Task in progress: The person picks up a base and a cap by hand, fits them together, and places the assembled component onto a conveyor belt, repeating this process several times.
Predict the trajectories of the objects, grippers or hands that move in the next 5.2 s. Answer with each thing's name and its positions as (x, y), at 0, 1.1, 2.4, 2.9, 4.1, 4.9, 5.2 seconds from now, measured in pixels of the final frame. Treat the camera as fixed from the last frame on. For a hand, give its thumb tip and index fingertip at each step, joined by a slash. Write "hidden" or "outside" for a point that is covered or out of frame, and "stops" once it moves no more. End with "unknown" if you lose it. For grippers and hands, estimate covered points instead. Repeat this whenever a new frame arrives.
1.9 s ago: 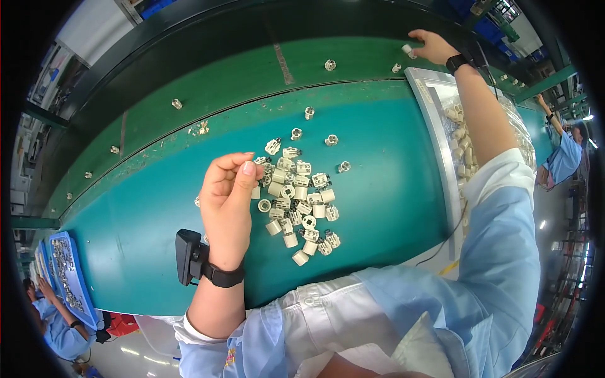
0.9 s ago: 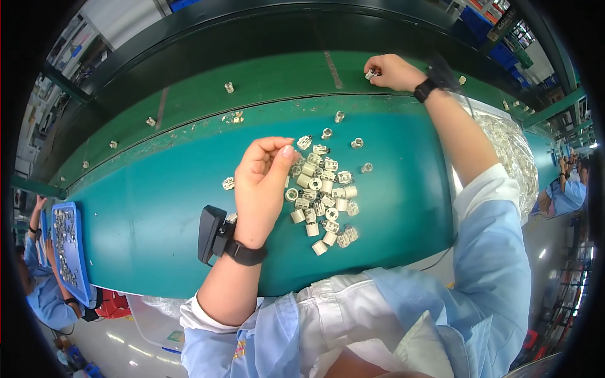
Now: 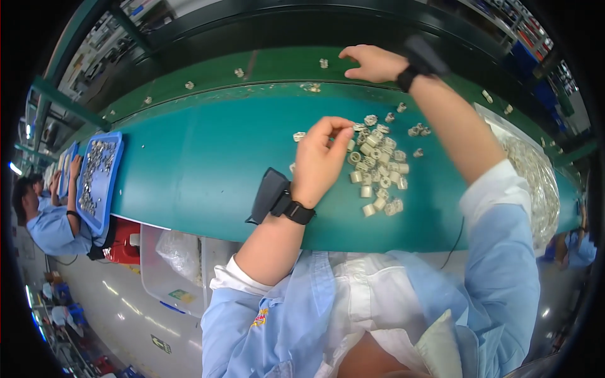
cream base with metal contacts: (323, 63) (384, 187) (369, 188) (383, 187) (383, 187) (383, 189) (382, 192)
cream cylindrical cap: hidden hidden (408, 189) (407, 181) (401, 181) (393, 186) (391, 189)
left hand: (350, 131)/(349, 126) (371, 213)/(369, 201) (358, 188)/(367, 178) (378, 185)/(384, 175) (377, 185)/(381, 176) (376, 187)/(376, 184) (378, 192)/(376, 187)
right hand: (347, 72)/(343, 55) (488, 181)/(491, 163) (415, 188)/(406, 176) (412, 189)/(403, 171) (409, 183)/(400, 170) (395, 193)/(393, 177) (392, 200)/(392, 183)

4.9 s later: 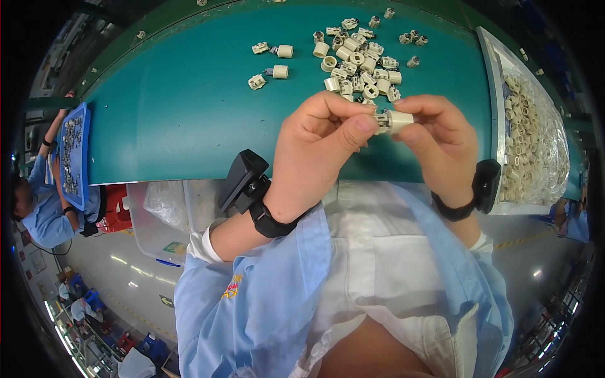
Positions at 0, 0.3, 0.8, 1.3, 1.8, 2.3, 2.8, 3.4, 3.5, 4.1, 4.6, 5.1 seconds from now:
cream base with metal contacts: (380, 122) (378, 128) (373, 139) (427, 26) outside outside outside stops
cream cylindrical cap: (401, 121) (398, 128) (396, 140) (460, 36) outside outside outside stops
cream base with metal contacts: outside outside outside outside outside outside (370, 30) (349, 83) (353, 84) (389, 115) (396, 111) (390, 112)
cream cylindrical cap: hidden hidden hidden hidden hidden hidden hidden hidden hidden (491, 123) (432, 115) (419, 112)
left hand: (367, 119)/(367, 113) (370, 129)/(367, 119) (375, 146)/(364, 115) (391, 46)/(384, 27) outside outside outside (420, 83)/(418, 68) (423, 90)/(421, 74) (421, 121)/(428, 107) (390, 119)/(397, 104) (370, 104)/(383, 95)
right hand: (402, 132)/(398, 103) (397, 144)/(397, 112) (386, 152)/(385, 121) (437, 45)/(434, 22) outside outside outside (518, 118)/(520, 108) (518, 112)/(521, 103) (516, 120)/(479, 108) (445, 131)/(438, 94) (422, 129)/(428, 105)

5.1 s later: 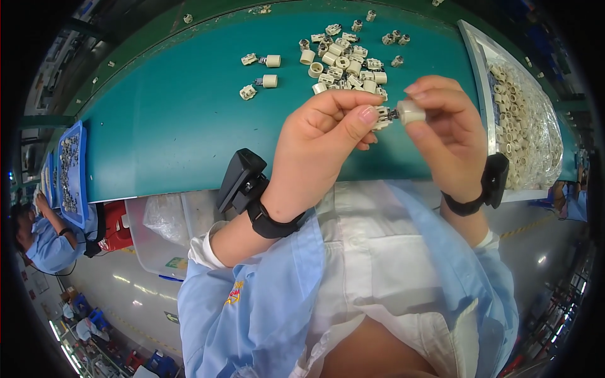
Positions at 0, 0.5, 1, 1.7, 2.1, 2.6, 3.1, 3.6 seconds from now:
cream base with metal contacts: (383, 116) (382, 124) (393, 138) outside outside outside outside outside
cream cylindrical cap: (411, 112) (402, 120) (411, 139) outside outside outside outside outside
cream base with metal contacts: outside outside outside outside outside outside (397, 73) (385, 96)
left hand: (367, 108)/(378, 100) (366, 114)/(373, 111) (387, 137)/(387, 125) (352, 29)/(340, 8) (328, 25)/(325, 15) (323, 21)/(322, 14) (397, 58)/(409, 57) (395, 93)/(400, 84)
right hand: (415, 127)/(418, 105) (403, 137)/(405, 119) (404, 152)/(406, 131) outside outside outside (405, 87)/(412, 59) (511, 112)/(517, 101)

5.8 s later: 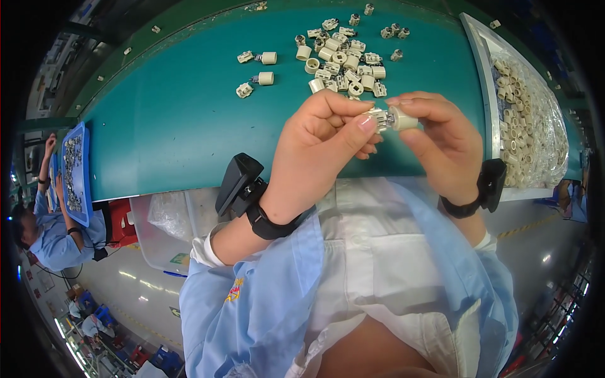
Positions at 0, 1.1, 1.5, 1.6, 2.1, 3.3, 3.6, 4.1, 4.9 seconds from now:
cream base with metal contacts: (380, 120) (393, 107) outside outside outside outside stops
cream cylindrical cap: (405, 118) (417, 110) outside outside outside outside stops
cream base with metal contacts: outside outside outside outside outside (453, 117) (432, 114) (429, 119) (426, 139)
left hand: (366, 118)/(368, 108) (376, 96)/(380, 91) (315, 38)/(318, 33) (311, 36)/(313, 31) (321, 39)/(320, 35) (424, 107)/(430, 97) (418, 115)/(418, 101) (415, 117)/(414, 105) (408, 143)/(409, 113)
right hand: (405, 134)/(402, 106) (402, 119)/(397, 90) outside outside outside (445, 129)/(448, 103) (521, 87)/(522, 82) (510, 92)/(511, 86) (450, 154)/(456, 114)

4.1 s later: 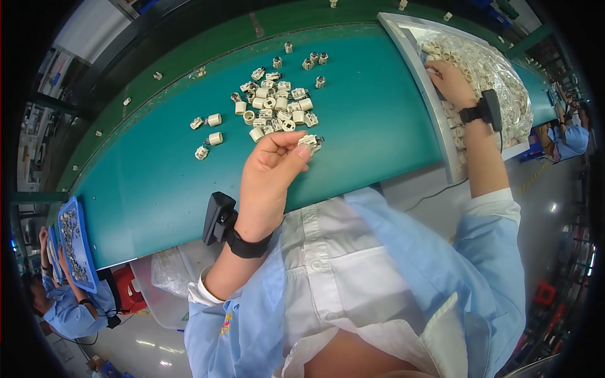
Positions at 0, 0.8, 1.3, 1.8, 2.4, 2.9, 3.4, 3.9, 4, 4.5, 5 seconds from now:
cream base with metal contacts: (310, 144) (284, 166) (251, 176) (252, 170) (272, 178) (246, 168) outside (296, 2) hidden hidden hidden
cream cylindrical cap: hidden (324, 150) (281, 165) (284, 157) (298, 168) (280, 155) outside outside outside outside outside
left hand: (301, 147)/(302, 136) (282, 173)/(280, 149) (256, 182)/(252, 161) (251, 169)/(259, 155) (274, 179)/(278, 167) (255, 164)/(253, 148) (204, 126)/(208, 119) (221, 127)/(221, 118) (221, 127)/(220, 120) (218, 128)/(218, 122) (214, 129)/(213, 123)
right hand: (431, 73)/(431, 66) (324, 167)/(315, 133) (286, 166)/(276, 151) (284, 159)/(280, 144) (295, 176)/(288, 157) (276, 167)/(268, 148) outside (302, 4)/(306, 1) (302, 3)/(307, 1) (304, 5)/(311, 1) (213, 34)/(205, 23)

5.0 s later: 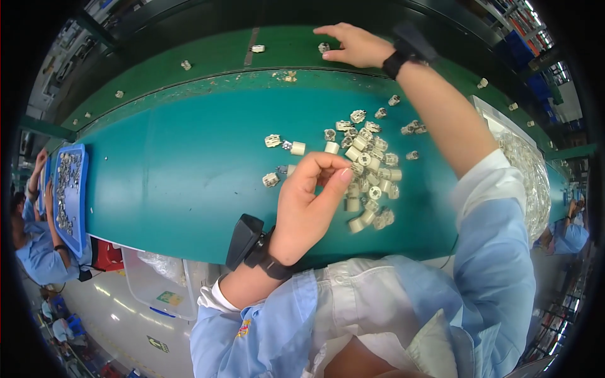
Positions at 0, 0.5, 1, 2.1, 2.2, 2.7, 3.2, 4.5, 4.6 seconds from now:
cream cylindrical cap: (431, 61) (442, 70) (442, 70) hidden hidden hidden hidden hidden hidden
cream base with metal contacts: (323, 47) (367, 208) (398, 249) (411, 253) (404, 254) (386, 259) (386, 262) hidden hidden
cream cylindrical cap: hidden hidden hidden (429, 242) (419, 238) (405, 243) (396, 248) (420, 47) (415, 51)
left hand: (346, 176)/(343, 167) (361, 204)/(368, 186) (383, 235)/(390, 227) (392, 241)/(398, 231) (385, 240)/(391, 232) (368, 237)/(375, 238) (372, 242)/(373, 241) (348, 164)/(349, 156) (350, 163)/(350, 154)
right hand: (331, 51)/(325, 33) (380, 206)/(374, 194) (496, 187)/(500, 174) (433, 249)/(429, 225) (426, 247)/(421, 222) (405, 251)/(405, 228) (395, 257)/(396, 239) (413, 54)/(416, 52) (409, 56)/(413, 54)

